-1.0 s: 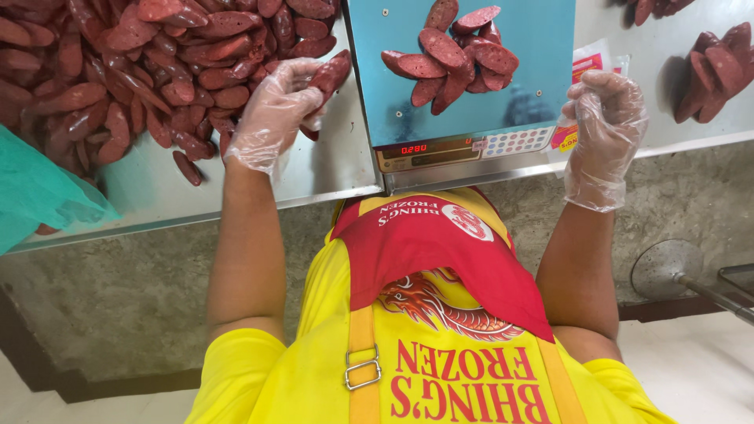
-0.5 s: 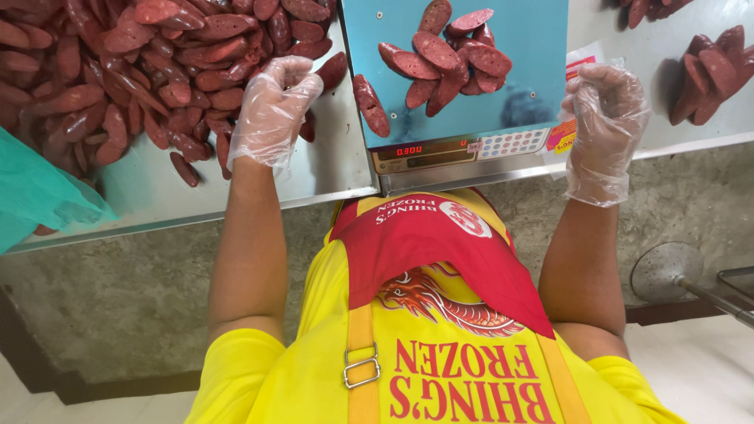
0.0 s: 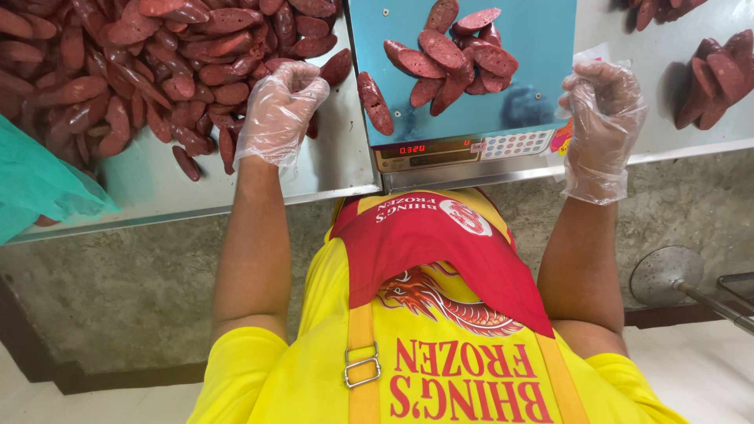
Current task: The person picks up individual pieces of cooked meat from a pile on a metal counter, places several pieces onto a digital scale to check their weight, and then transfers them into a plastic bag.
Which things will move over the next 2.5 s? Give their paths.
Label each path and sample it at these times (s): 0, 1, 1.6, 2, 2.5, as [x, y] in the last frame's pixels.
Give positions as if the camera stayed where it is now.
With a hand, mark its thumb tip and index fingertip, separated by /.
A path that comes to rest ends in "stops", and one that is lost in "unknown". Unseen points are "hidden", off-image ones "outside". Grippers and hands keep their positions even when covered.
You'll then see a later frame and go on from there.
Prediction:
left hand: [323, 85]/[318, 77] [379, 91]/[324, 47] [344, 125]/[325, 105] [340, 130]/[323, 115] [343, 131]/[326, 116]
right hand: [578, 79]/[583, 71] [553, 74]/[562, 60] [597, 10]/outside outside [537, 41]/[547, 17]

